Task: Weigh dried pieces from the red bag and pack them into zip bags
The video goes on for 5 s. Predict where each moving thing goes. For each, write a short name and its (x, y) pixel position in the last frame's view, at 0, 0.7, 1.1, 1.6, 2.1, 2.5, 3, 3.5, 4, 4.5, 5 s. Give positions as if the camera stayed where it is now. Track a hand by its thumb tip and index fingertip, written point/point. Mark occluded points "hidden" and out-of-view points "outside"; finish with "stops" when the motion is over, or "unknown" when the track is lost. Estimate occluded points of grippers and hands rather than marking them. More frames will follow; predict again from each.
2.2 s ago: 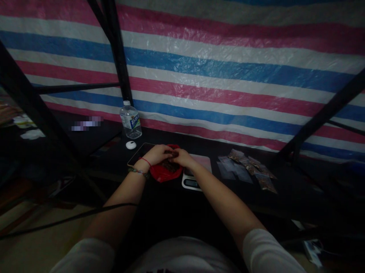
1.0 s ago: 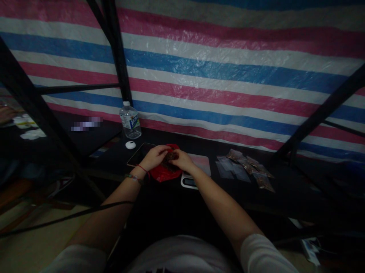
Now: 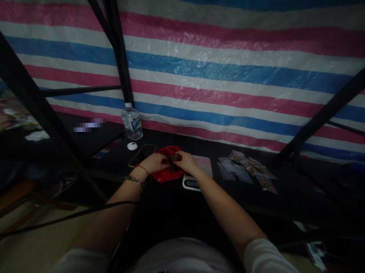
small clear measuring cup: (176, 158) (176, 160) (176, 159) (177, 159) (198, 156) (202, 162) stops
small clear zip bag: hidden hidden hidden hidden hidden hidden hidden (232, 160) (224, 160) stops
left hand: (168, 166)/(169, 165) (170, 157)/(174, 156) (171, 157)/(176, 154) (165, 157)/(171, 154) (171, 164)/(172, 161) (170, 165)/(171, 160) (169, 165)/(168, 160) (174, 166)/(172, 158) (173, 161)/(171, 159) (174, 155)/(169, 158) (196, 145)/(194, 152)
right hand: (175, 163)/(173, 156) (175, 167)/(174, 158) (172, 166)/(173, 158) (173, 166)/(173, 158) (197, 160)/(199, 154) (207, 164)/(211, 154) (231, 169)/(232, 170) (240, 161)/(237, 161) (232, 163)/(228, 162) stops

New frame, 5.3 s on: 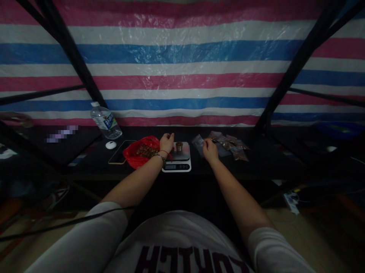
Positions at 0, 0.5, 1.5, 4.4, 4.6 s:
small clear zip bag: (198, 143) (198, 143) (198, 143) (200, 132) (206, 129)
black cable: (68, 223) (68, 223) (68, 223) (133, 178) (150, 167)
right hand: (204, 143)/(202, 143) (205, 143)/(202, 143) (204, 143)/(202, 143) (210, 129)/(208, 133) (215, 128)/(214, 131)

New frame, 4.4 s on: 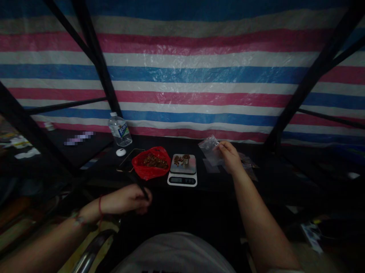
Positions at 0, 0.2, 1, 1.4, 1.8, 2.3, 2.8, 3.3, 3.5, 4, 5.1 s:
small clear zip bag: (209, 146) (215, 144) (184, 163) (179, 159) (177, 168) (179, 171) (173, 170) (168, 161) (169, 162) (173, 164) (176, 164)
black cable: (141, 188) (166, 180) (112, 233) stops
left hand: (159, 197)/(158, 200) (213, 196)/(216, 202) (175, 159)/(178, 159) (174, 160)/(173, 163) (176, 169)/(176, 172) (178, 173)/(176, 176) (177, 180)/(179, 161) (172, 167)/(168, 152) (174, 169)/(171, 156) (178, 170)/(175, 157) (181, 172)/(177, 157)
right hand: (219, 145)/(217, 148) (224, 144)/(223, 147) (192, 158)/(194, 162) (185, 154)/(186, 149) (181, 168)/(176, 163) (180, 173)/(175, 175) (174, 172)/(172, 168) (185, 162)/(189, 155) (186, 162)/(188, 157) (182, 164)/(184, 157) (180, 164)/(179, 152)

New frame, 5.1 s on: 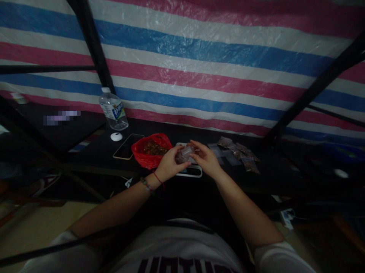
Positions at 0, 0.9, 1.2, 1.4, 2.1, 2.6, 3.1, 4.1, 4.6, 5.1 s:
small clear measuring cup: (193, 152) (208, 151) hidden hidden hidden hidden hidden hidden hidden hidden
small clear zip bag: (184, 155) (166, 149) (166, 150) (165, 149) (169, 148) (176, 150) (178, 151) (175, 150) stops
bunch of brown dried pieces: (183, 149) (183, 149) (183, 149) (178, 147) (186, 151) (185, 148) (185, 148) (176, 145) (173, 148) (173, 149)
left hand: (189, 163)/(185, 147) (163, 138)/(165, 136) (166, 142)/(166, 138) (167, 143)/(166, 139) (172, 148)/(170, 140) (179, 157)/(177, 145) (181, 158)/(181, 149) (182, 153)/(178, 146) stops
right hand: (190, 155)/(189, 142) (207, 153)/(208, 144) (187, 146)/(185, 142) (175, 149)/(175, 147) (188, 156)/(183, 152) (188, 152)/(183, 151) (188, 153)/(183, 151) (179, 149)/(175, 148) (174, 149)/(173, 146) (178, 145)/(173, 145)

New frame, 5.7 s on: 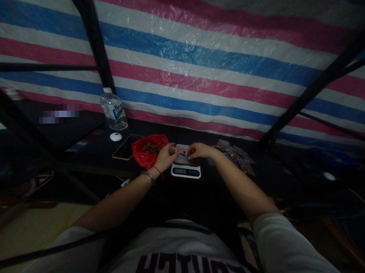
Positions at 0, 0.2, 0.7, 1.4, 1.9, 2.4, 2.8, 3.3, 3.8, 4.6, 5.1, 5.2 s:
small clear zip bag: (174, 150) (174, 150) (174, 151) (173, 150) (173, 151) (174, 151) (173, 150) (181, 156) (190, 161) (192, 161) stops
left hand: (179, 152)/(175, 145) (179, 152)/(175, 145) (180, 153)/(177, 146) (178, 151)/(175, 145) (179, 152)/(175, 145) (180, 154)/(178, 147) (179, 152)/(175, 145) (185, 160)/(185, 148) (193, 171)/(195, 168) (187, 157)/(187, 156) (183, 155)/(181, 155) (183, 155)/(181, 155)
right hand: (190, 158)/(188, 155) (191, 158)/(187, 157) (179, 147)/(176, 145) (182, 155)/(179, 154) (183, 150)/(181, 150) (177, 145)/(173, 145) (182, 152)/(181, 152) (185, 153)/(181, 153) (198, 160)/(196, 161) (196, 155)/(197, 156) stops

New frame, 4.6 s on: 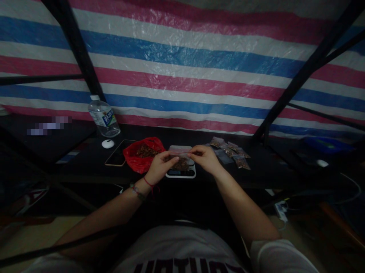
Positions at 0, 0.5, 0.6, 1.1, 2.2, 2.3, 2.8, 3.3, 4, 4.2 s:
small clear zip bag: (181, 161) (180, 159) (180, 159) (180, 163) (180, 166) (181, 166) (184, 158) (212, 154) (235, 151) (235, 151)
left hand: (178, 158)/(179, 156) (174, 156)/(173, 156) (174, 156)/(173, 157) (176, 157)/(175, 157) (178, 159)/(177, 160) (177, 158)/(176, 159) (175, 155)/(174, 155) (146, 148)/(149, 148) (150, 166)/(154, 165) (141, 148)/(144, 141)
right hand: (188, 155)/(188, 156) (188, 154)/(188, 155) (188, 154)/(188, 156) (184, 157)/(185, 157) (182, 159)/(184, 161) (183, 158)/(186, 160) (183, 164)/(182, 155) unknown

